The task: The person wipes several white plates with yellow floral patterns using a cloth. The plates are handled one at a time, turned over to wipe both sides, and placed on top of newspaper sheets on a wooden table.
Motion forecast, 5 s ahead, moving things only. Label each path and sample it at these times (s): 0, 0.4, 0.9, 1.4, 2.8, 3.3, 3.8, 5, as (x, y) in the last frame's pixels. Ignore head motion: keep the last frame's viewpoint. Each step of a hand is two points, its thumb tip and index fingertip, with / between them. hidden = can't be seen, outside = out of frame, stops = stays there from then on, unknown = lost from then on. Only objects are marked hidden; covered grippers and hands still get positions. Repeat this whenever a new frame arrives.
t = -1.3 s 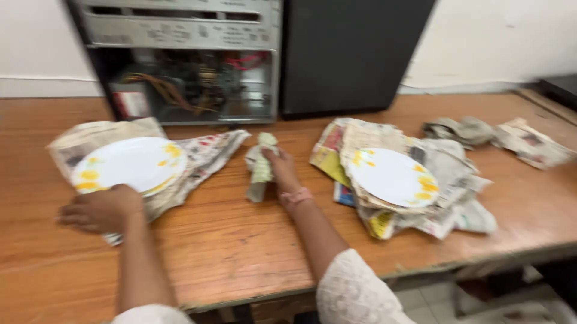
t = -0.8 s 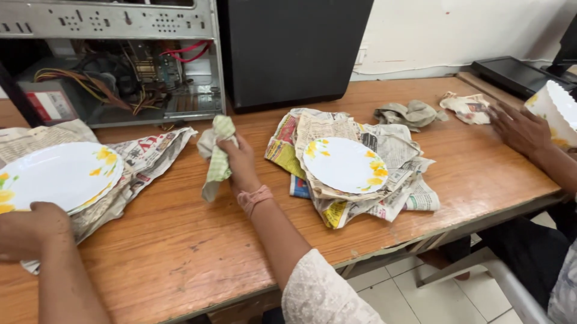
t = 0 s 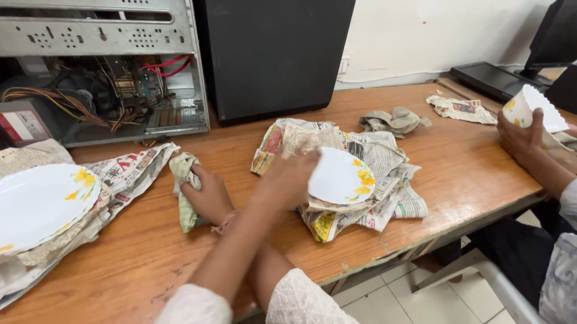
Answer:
green checked cloth: (186, 189) (184, 192) (203, 180) (354, 82) (64, 134) (31, 177) (141, 79) (172, 149)
white plate with yellow flowers: (337, 176) (337, 178) (289, 126) (160, 141) (228, 175) (233, 167) (200, 142) (183, 156)
yellowed newspaper sheet: (317, 142) (317, 142) (317, 142) (400, 110) outside outside outside outside
left hand: (295, 176)/(312, 149) (306, 197)/(314, 195) (258, 149)/(261, 151) (108, 143)/(124, 139) (178, 160)/(180, 153) (191, 151)/(192, 159) (150, 140)/(165, 134) (135, 140)/(170, 134)
right hand: (182, 184)/(184, 170) (180, 187)/(183, 175) (199, 173)/(207, 158) (351, 94)/(357, 93) (60, 159)/(42, 118) (40, 206)/(31, 183) (153, 98)/(135, 79) (163, 163)/(164, 138)

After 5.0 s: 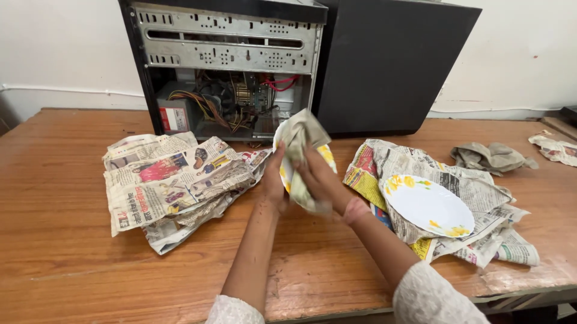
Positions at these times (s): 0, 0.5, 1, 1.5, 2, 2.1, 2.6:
green checked cloth: (304, 153) (315, 179) (313, 179) (313, 178) (311, 174) (314, 181) (315, 181)
white plate with yellow flowers: (305, 160) (188, 151) (166, 169) (162, 172) (165, 179) stops
left hand: (277, 142)/(298, 141) (164, 154)/(150, 157) (159, 173)/(113, 189) (174, 185)/(113, 203) (361, 179)/(370, 143) (394, 210)/(406, 172) (397, 205)/(394, 209)
right hand: (297, 164)/(297, 144) (315, 169)/(318, 159) (313, 170)/(315, 162) (313, 169)/(316, 160) (312, 175)/(315, 165) stops

